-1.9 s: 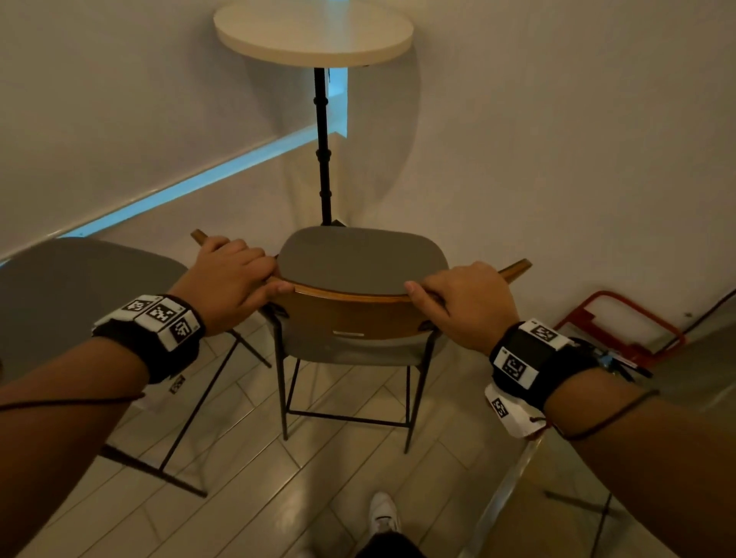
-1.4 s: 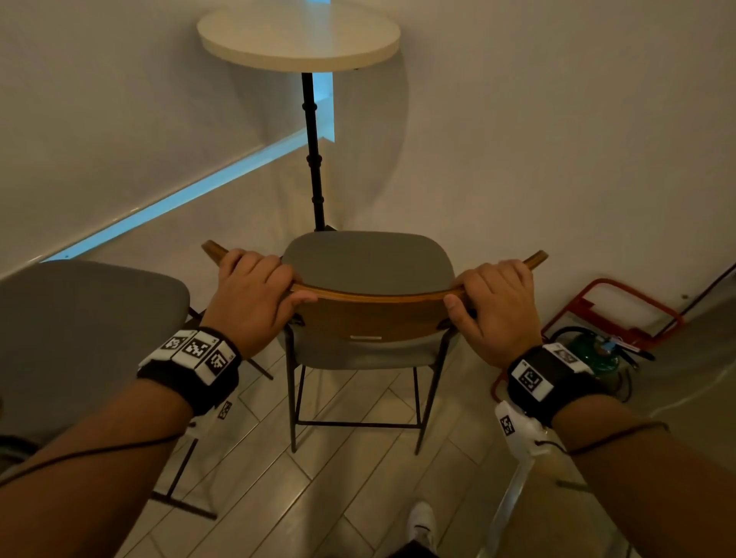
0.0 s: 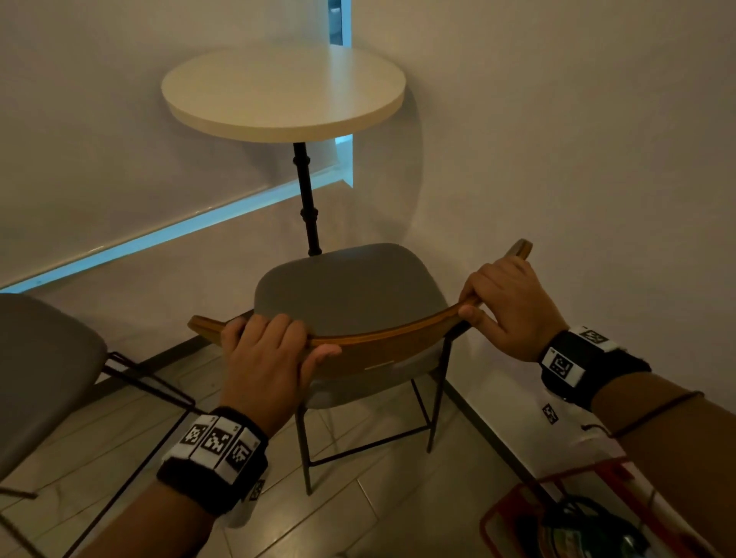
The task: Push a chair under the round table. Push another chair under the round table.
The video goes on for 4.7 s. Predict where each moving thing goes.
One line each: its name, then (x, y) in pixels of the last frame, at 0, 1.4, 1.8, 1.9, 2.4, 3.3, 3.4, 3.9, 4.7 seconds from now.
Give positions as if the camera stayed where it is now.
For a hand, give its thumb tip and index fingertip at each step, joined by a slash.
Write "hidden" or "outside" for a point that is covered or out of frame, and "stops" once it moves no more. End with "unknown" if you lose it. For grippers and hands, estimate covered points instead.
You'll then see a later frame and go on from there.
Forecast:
gray chair with wooden backrest: (359, 339) (365, 289) (367, 287) (366, 287) (365, 280) stops
gray chair with wooden backrest: (40, 374) (40, 374) (40, 374) (40, 374) (40, 374) (40, 374) (40, 374) (40, 374) outside
left hand: (327, 341)/(301, 349) (382, 249)/(355, 266) (378, 253)/(356, 268) (378, 255)/(359, 263) unknown
right hand: (459, 300)/(472, 302) (463, 207)/(467, 211) (463, 207)/(463, 215) (463, 209)/(464, 217) unknown

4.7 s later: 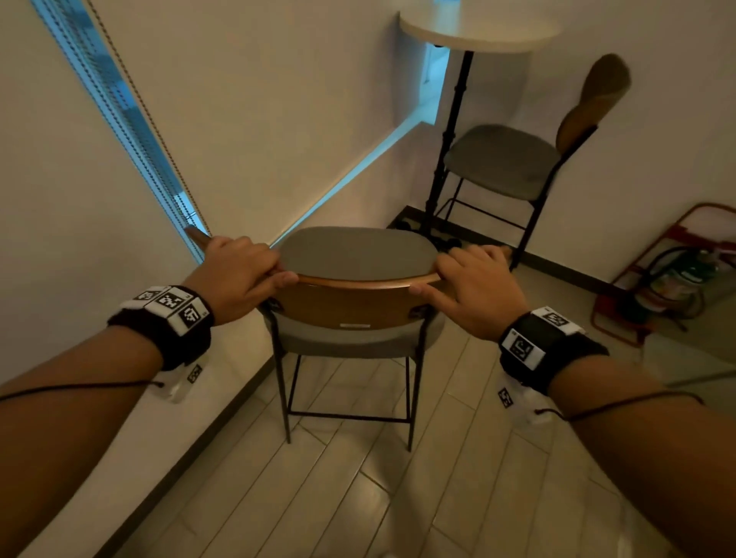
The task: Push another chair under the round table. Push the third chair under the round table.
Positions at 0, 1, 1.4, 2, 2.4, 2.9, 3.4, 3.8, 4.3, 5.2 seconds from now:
gray chair with wooden backrest: (354, 305) (397, 265) (404, 238) (400, 212) (400, 211) (407, 206) stops
left hand: (292, 270)/(273, 280) (354, 198)/(335, 205) (373, 159)/(354, 170) (365, 124)/(354, 136) (362, 121)/(353, 135) (373, 140)/(364, 125) (607, 174)/(562, 170) (641, 80)/(634, 59) (642, 67)/(619, 81) (634, 96)/(613, 109)
right hand: (414, 284)/(436, 284) (449, 216)/(469, 232) (455, 180)/(473, 192) (435, 141)/(450, 160) (432, 138)/(444, 160) (518, 206)/(512, 202) (625, 230)/(626, 240) (674, 74)/(653, 89) (640, 56)/(619, 73) (634, 82)/(628, 86)

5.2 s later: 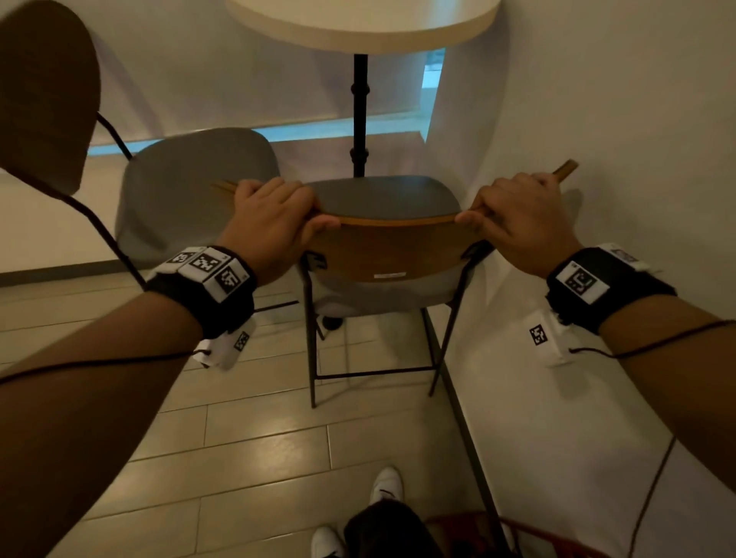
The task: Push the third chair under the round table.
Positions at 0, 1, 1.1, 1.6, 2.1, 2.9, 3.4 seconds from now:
gray chair with wooden backrest: (385, 253) (385, 245) (383, 243) stops
left hand: (332, 214)/(309, 217) (221, 154)/(230, 149) (138, 143)/(154, 140) outside outside outside outside/(10, 59)
right hand: (459, 206)/(482, 212) (460, 182)/(479, 200) (455, 181)/(470, 197) (155, 226)/(179, 242) outside outside outside

